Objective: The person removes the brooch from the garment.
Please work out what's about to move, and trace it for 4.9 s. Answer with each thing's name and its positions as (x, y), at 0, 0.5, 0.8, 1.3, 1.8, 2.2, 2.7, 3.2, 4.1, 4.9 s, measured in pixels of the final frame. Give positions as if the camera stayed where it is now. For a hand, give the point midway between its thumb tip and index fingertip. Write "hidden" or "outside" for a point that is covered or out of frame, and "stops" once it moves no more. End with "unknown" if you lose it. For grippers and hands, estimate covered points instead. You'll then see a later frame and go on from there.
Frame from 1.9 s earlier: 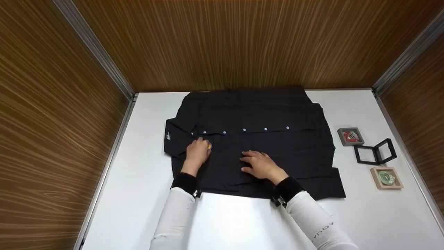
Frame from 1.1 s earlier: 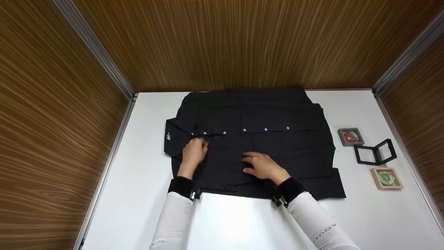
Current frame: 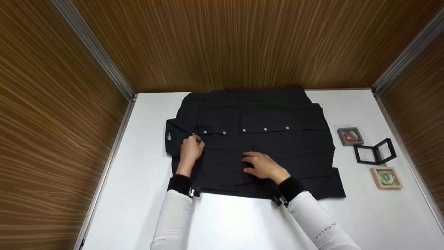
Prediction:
left hand: (206, 139) (203, 142) (203, 144) (202, 146) stops
right hand: (247, 164) (247, 164) (238, 160) (216, 152) (209, 149) (209, 151) (207, 153) stops

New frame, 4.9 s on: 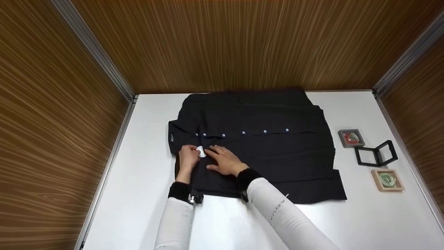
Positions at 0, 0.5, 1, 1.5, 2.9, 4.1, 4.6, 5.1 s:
round purple and yellow brooch: (201, 151) (199, 156) (201, 154) (207, 149) (221, 148) stops
left hand: (202, 148) (200, 150) (201, 149) (207, 145) (220, 144) stops

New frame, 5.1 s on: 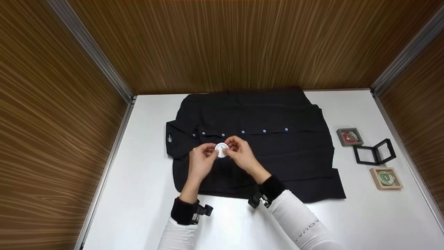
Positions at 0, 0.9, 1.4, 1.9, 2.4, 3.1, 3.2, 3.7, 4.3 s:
round purple and yellow brooch: (222, 150) (224, 149) (227, 150) (228, 151) (231, 152) (253, 149) (260, 148) (288, 144) (323, 145)
left hand: (220, 146) (223, 148) (227, 151) (230, 151) (233, 153) (240, 159) (238, 160) (229, 163) (226, 164)
right hand: (228, 146) (232, 147) (236, 149) (238, 150) (240, 151) (261, 147) (267, 146) (296, 143) (329, 145)

